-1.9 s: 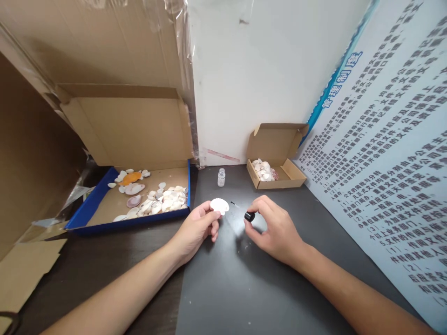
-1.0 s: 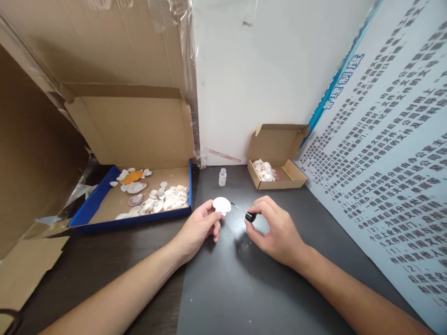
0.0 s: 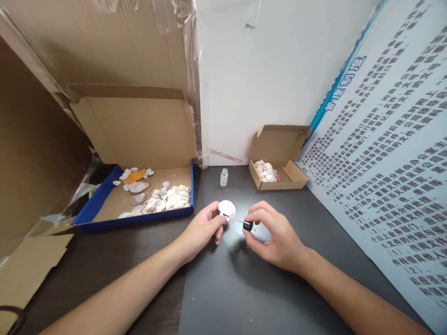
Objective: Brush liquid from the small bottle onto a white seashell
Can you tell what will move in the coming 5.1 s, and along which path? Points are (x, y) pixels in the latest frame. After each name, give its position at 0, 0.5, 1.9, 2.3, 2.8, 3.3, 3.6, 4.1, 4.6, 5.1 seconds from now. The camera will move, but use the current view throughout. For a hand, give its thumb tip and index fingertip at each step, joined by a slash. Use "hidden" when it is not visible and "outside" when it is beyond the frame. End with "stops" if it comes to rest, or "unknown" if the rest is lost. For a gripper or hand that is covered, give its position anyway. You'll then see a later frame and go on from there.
black bottle cap with brush: (247, 225) (247, 217) (246, 219) (247, 214) (245, 222) (248, 222) (248, 220) (251, 213) (247, 219) (246, 226)

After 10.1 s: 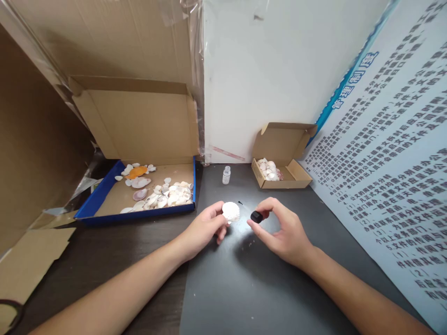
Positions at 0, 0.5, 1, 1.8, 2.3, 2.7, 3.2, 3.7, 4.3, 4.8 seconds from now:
black bottle cap with brush: (256, 217) (254, 216) (255, 222) (258, 217) (262, 211) (259, 220) (261, 209) (254, 219) (255, 217) (259, 217)
right hand: (252, 223)/(258, 220) (254, 221)/(257, 216) (254, 223)/(256, 217) (254, 220)/(259, 215) (257, 217)/(262, 212) (255, 221)/(259, 215) (257, 215)/(262, 210) (254, 220)/(258, 216) stops

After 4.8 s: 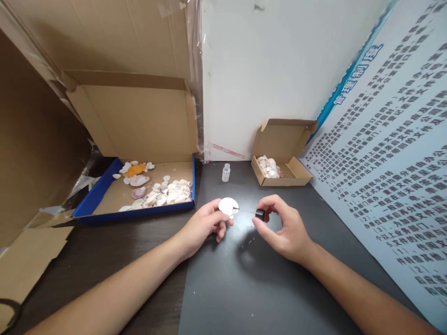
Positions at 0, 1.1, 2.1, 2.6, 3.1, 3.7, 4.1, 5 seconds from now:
left hand: (231, 216)/(231, 213) (236, 215)/(233, 214) (235, 221)/(231, 222) stops

